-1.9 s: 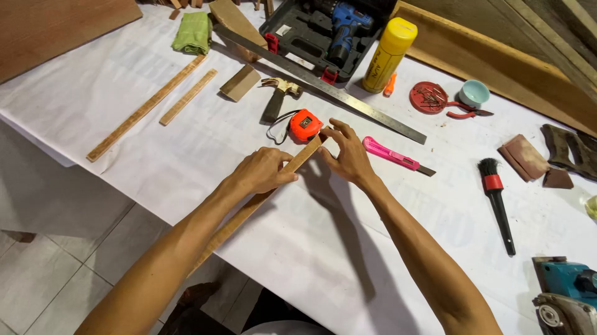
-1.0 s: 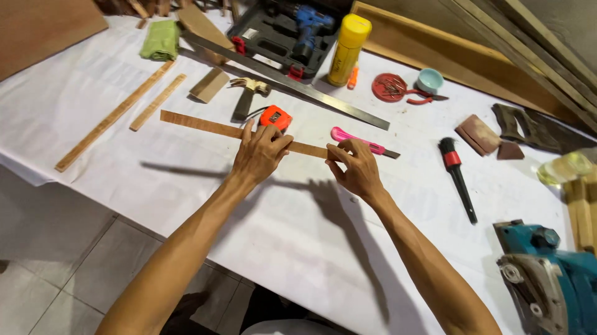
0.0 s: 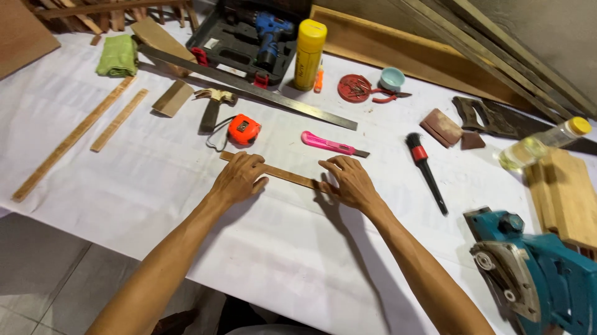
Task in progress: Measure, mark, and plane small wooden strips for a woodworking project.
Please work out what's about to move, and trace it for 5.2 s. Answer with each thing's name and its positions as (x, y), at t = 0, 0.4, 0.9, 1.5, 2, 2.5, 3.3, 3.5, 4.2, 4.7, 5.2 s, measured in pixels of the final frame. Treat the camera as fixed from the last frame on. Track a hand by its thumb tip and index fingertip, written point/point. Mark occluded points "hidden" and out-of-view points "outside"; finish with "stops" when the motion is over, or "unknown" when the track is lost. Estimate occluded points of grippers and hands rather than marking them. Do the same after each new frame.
long thin wooden strip: (285, 175) (273, 170) (273, 170) (273, 170) (273, 170) (273, 170) (273, 170) (268, 168) (270, 171) (253, 170) (261, 168)
folded gray-brown sandpaper: (173, 98) (173, 98) (173, 91) (173, 95) (235, 123) (326, 187) (298, 184) (304, 182) (275, 174) (288, 185) (298, 186)
left hand: (265, 179)/(266, 170) (175, 150)/(177, 129) (169, 102)/(155, 90) (164, 105)/(163, 98) (230, 134)/(225, 130) (320, 187)/(320, 186) (292, 188)/(289, 183) (298, 187)/(309, 178) (279, 189)/(290, 175) (291, 203)/(302, 186) (300, 198)/(314, 184)
right hand: (322, 183)/(321, 163) (218, 138)/(205, 111) (186, 89)/(162, 72) (175, 90)/(170, 84) (238, 130)/(240, 127) (343, 198)/(330, 187) (325, 180)/(329, 169) (325, 194)/(329, 193) (334, 200)/(336, 197) (321, 199)/(321, 196) (327, 196)/(326, 194)

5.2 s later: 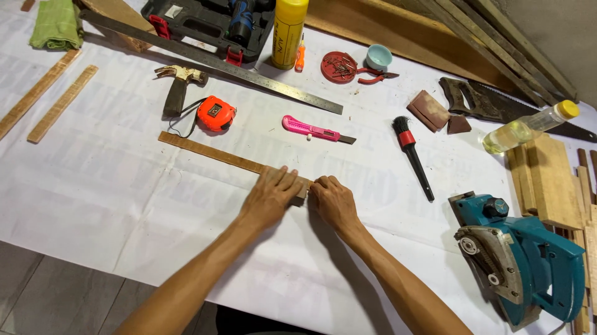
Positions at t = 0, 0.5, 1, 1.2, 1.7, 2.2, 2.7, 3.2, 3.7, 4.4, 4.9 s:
long thin wooden strip: (243, 163) (245, 158) (265, 168) (267, 169) (265, 167) (268, 169) (275, 168) (276, 175) (268, 169) (268, 169) (275, 168)
folded gray-brown sandpaper: (285, 182) (246, 166) (293, 183) (284, 180) (296, 179) (318, 185) (282, 171) (249, 167) (196, 150) (194, 153) (212, 155)
left hand: (287, 195)/(302, 180) (256, 183)/(268, 165) (299, 200)/(312, 182) (295, 202)/(306, 181) (301, 193)/(316, 181) (326, 199)/(338, 184) (290, 187)/(301, 172) (262, 178)/(268, 160) (208, 162)/(217, 146) (201, 162)/(215, 149) (223, 168)/(233, 157)
right hand: (316, 191)/(314, 189) (317, 193)/(313, 182) (345, 195)/(347, 186) (347, 198)/(348, 189) (345, 195)/(347, 188) (345, 196)/(347, 190) (353, 196)/(356, 188) (293, 183)/(295, 168) (271, 173)/(275, 166) stops

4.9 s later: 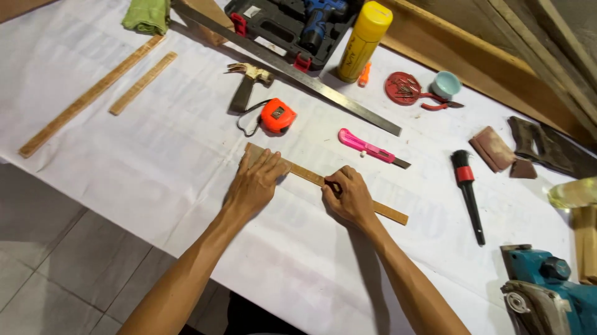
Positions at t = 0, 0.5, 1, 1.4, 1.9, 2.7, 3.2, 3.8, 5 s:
long thin wooden strip: (323, 182) (309, 179) (317, 183) (332, 181) (307, 185) (318, 183) stops
folded gray-brown sandpaper: (267, 160) (282, 172) (269, 168) (272, 160) (277, 179) (285, 173) (297, 173) (274, 164) (257, 159)
left hand: (275, 174)/(287, 166) (286, 186)/(300, 176) (275, 181)/(288, 170) (278, 172)/(291, 163) (284, 191)/(294, 181) (289, 187)/(301, 178) (301, 186)/(314, 174) (280, 176)/(293, 167) (263, 171)/(276, 160)
right hand: (325, 187)/(328, 181) (314, 185)/(319, 178) (319, 188)/(323, 182) (334, 187)/(339, 181) (310, 190)/(314, 184) (318, 189)/(323, 182) stops

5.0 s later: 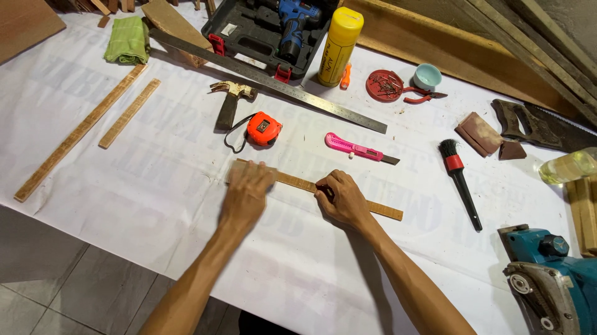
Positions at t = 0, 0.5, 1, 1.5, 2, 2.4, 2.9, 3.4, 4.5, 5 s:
folded gray-brown sandpaper: (252, 174) (252, 169) (280, 173) (267, 161) (288, 164) (283, 161) (270, 161) (322, 173) (364, 187) (365, 183)
left hand: (260, 184)/(271, 173) (261, 190)/(272, 179) (281, 191)/(294, 189) (263, 176)/(279, 176) (286, 179)/(300, 178) (279, 176)/(296, 175) (265, 176)/(280, 177) (317, 187)/(335, 188) (338, 203)/(354, 195) (362, 203)/(365, 202)
right hand: (316, 194)/(321, 187) (317, 195)/(320, 190) (318, 195)/(320, 186) (315, 200)/(316, 188) (315, 201)/(324, 187) (313, 199)/(321, 187) (310, 203)/(319, 189) (343, 202)/(351, 188) (382, 215)/(381, 205) (390, 217)/(395, 192)

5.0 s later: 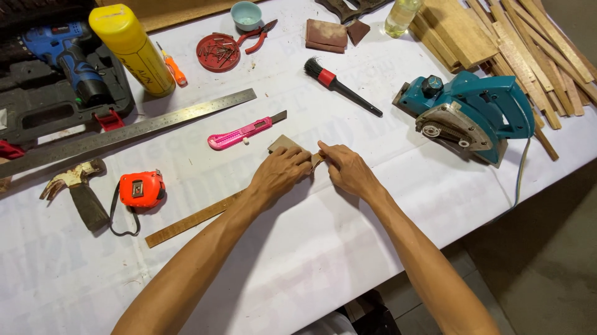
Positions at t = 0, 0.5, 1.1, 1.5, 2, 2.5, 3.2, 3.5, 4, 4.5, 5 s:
long thin wooden strip: (243, 197) (243, 198) (242, 197) (241, 199) (243, 197) (248, 194) (258, 194) (258, 194) (258, 194) (254, 186) (259, 160)
folded gray-brown sandpaper: (290, 153) (290, 154) (280, 159) (286, 155) (297, 148) (244, 179) (165, 204) (161, 198) (211, 175) (207, 169) (207, 169)
left hand: (302, 172)/(304, 168) (296, 179)/(312, 164) (285, 179)/(303, 166) (289, 177)/(308, 162) (307, 168)/(323, 154) (249, 204)/(266, 188) (130, 219)/(144, 208) (138, 233)/(105, 197) (202, 191)/(192, 168) (230, 214)/(219, 203) (215, 188)/(209, 188)
right hand: (331, 163)/(319, 140) (329, 156)/(321, 143) (328, 156)/(324, 150) (327, 157)/(322, 149) (330, 155)/(325, 149) (325, 160)/(324, 158) (169, 232)/(165, 209) (159, 205)/(166, 202) (233, 190)/(223, 158) (258, 194)/(253, 186) (261, 166)/(266, 170)

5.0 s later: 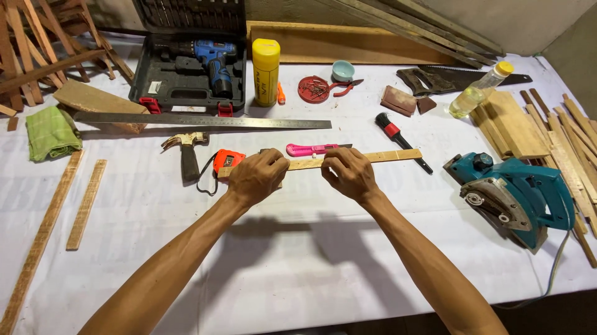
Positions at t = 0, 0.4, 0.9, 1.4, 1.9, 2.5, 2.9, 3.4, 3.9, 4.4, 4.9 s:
long thin wooden strip: (319, 163) (295, 161) (196, 180) (88, 238) (34, 231) (37, 234) (39, 236) (33, 232) (35, 226) (40, 215) (40, 215)
left hand: (283, 170)/(280, 167) (265, 163)/(262, 162) (174, 208)/(165, 194) (85, 266)/(65, 261) (34, 249)/(27, 241) (51, 249)/(39, 250) (54, 249)/(41, 251) (52, 248)/(40, 235) (65, 247)/(47, 237) (113, 192)/(98, 202) (308, 171)/(294, 169)
right hand: (323, 163)/(327, 166) (303, 166)/(304, 163) (206, 182)/(203, 179) (100, 232)/(86, 232) (59, 225)/(45, 213) (65, 224)/(45, 209) (66, 222)/(56, 213) (65, 227)/(52, 214) (72, 228)/(59, 213) (149, 188)/(146, 179) (342, 176)/(343, 165)

